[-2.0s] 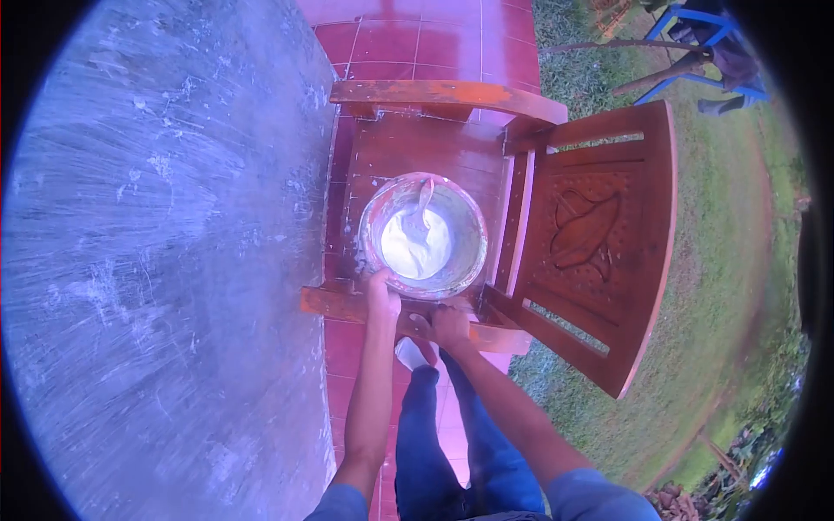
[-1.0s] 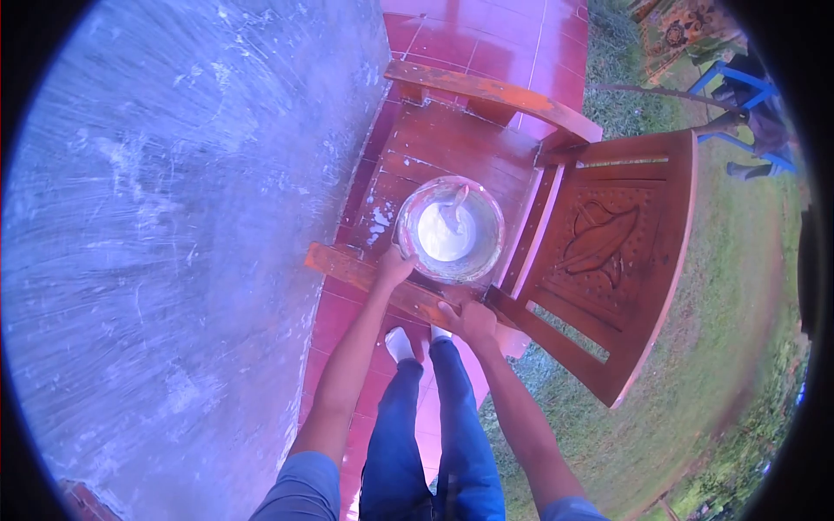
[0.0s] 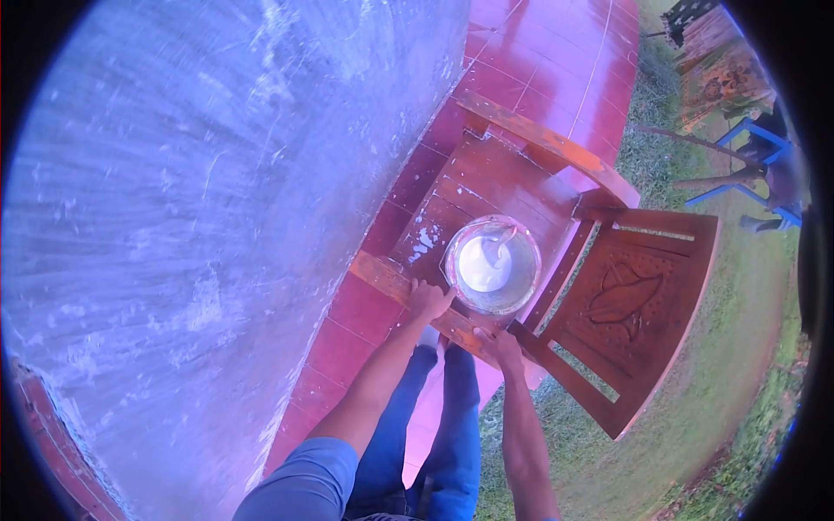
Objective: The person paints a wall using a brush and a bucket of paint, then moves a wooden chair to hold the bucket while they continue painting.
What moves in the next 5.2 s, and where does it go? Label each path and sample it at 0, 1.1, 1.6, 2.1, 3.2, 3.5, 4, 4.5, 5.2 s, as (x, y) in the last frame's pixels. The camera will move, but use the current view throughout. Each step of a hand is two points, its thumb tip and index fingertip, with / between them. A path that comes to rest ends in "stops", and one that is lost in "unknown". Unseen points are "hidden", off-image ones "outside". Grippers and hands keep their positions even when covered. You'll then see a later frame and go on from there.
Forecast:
wooden armchair: (554, 254) (501, 357) (463, 396) (437, 414) (413, 452) (410, 453) (404, 463) stops
paintbrush: (494, 246) (494, 246) (494, 246) (494, 246) (494, 246) (494, 246) (494, 246) (494, 246) (348, 467)
left hand: (454, 287)/(435, 298) (420, 399)/(406, 396) (381, 426)/(372, 420) (364, 445)/(356, 437) (341, 479)/(339, 471) unknown
right hand: (477, 331)/(490, 340) (437, 431)/(450, 423) (397, 452)/(415, 446) (380, 464)/(392, 455) (366, 475)/(370, 472) (355, 484)/(364, 479) (354, 488)/(362, 481) (352, 486)/(360, 482) (346, 467)/(353, 465)

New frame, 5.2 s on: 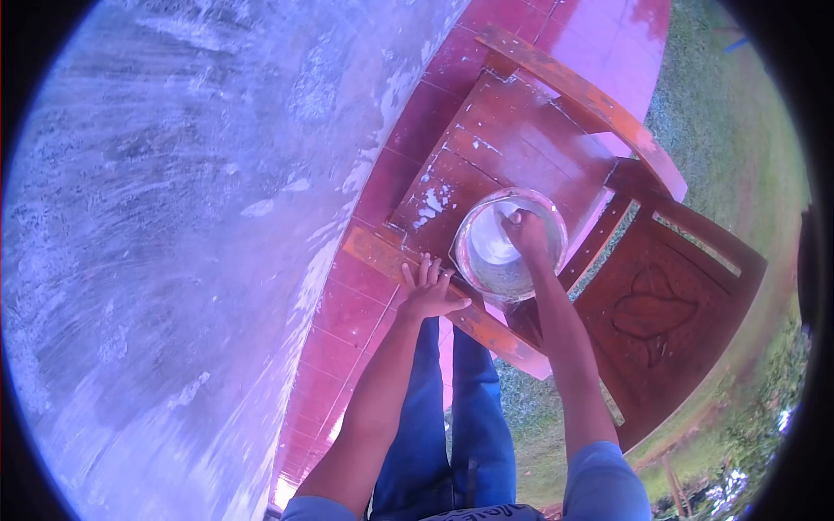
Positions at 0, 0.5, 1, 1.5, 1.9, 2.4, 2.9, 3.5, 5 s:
paintbrush: (506, 224) (509, 246) (508, 248) (518, 242) (517, 248) (533, 251) (543, 248) (550, 248) hidden
left hand: (467, 303)/(447, 270) (467, 246)/(449, 210) (430, 262)/(430, 209) (427, 245)/(423, 198) (428, 252)/(420, 219) (438, 265)/(429, 235) (441, 294)/(425, 262) (438, 298)/(423, 264) unknown
right hand: (505, 219)/(514, 218) (525, 254)/(526, 255) (518, 259)/(518, 261) (530, 254)/(530, 255) (533, 252)/(532, 253) (535, 251)/(532, 252) (545, 253)/(537, 253) (546, 255)/(545, 256) unknown

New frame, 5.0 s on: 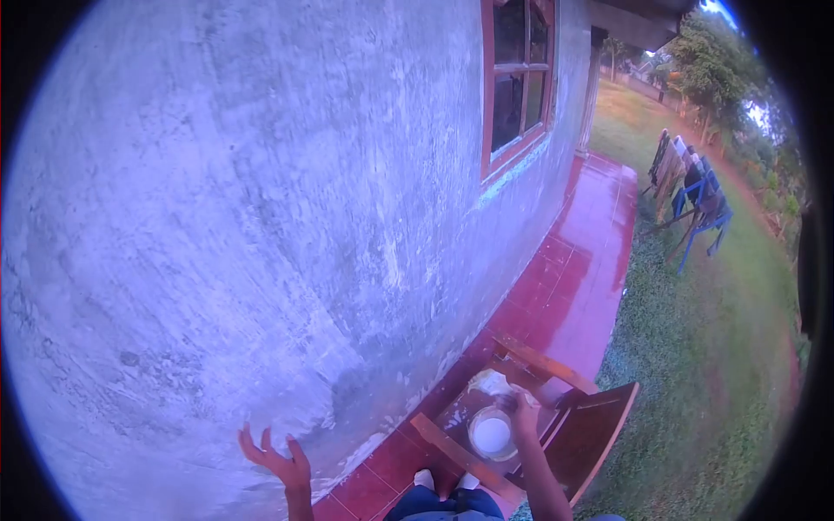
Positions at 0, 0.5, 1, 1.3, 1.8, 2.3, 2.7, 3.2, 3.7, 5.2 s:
paintbrush: (498, 384) (413, 339) (341, 343) (313, 282) (378, 385) (323, 296) (325, 314) (350, 361) (202, 115) (312, 323)
left hand: (287, 438)/(262, 428) (169, 433)/(147, 432) (168, 424)/(146, 426) (172, 422)/(151, 424) stops
right hand: (517, 393)/(511, 387) (436, 341)/(431, 335) (353, 337)/(352, 332) (344, 308)/(343, 288) (390, 390)/(388, 385) (347, 301)/(343, 288) (351, 338)/(348, 323) (366, 356)/(361, 351) (250, 54)/(259, 63) (337, 352)/(338, 340)

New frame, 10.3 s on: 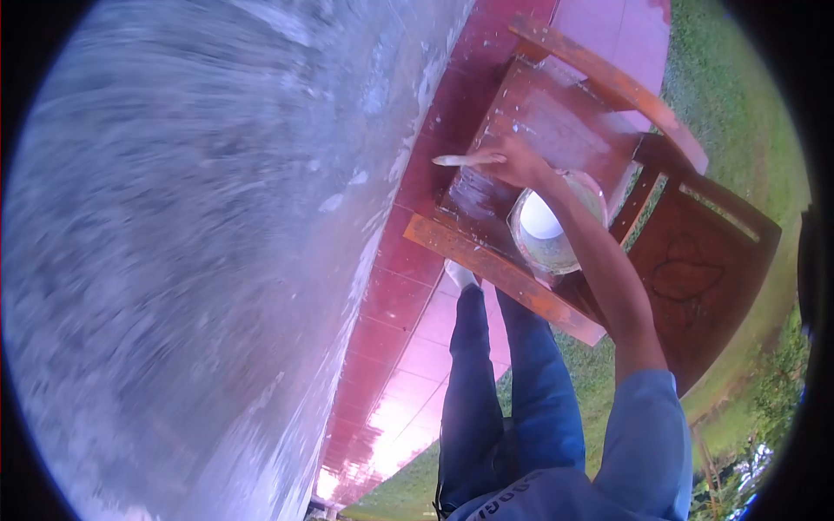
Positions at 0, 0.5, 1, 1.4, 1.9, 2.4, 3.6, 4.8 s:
paintbrush: hidden outside outside (288, 461) hidden (490, 388) (596, 286) (596, 286)

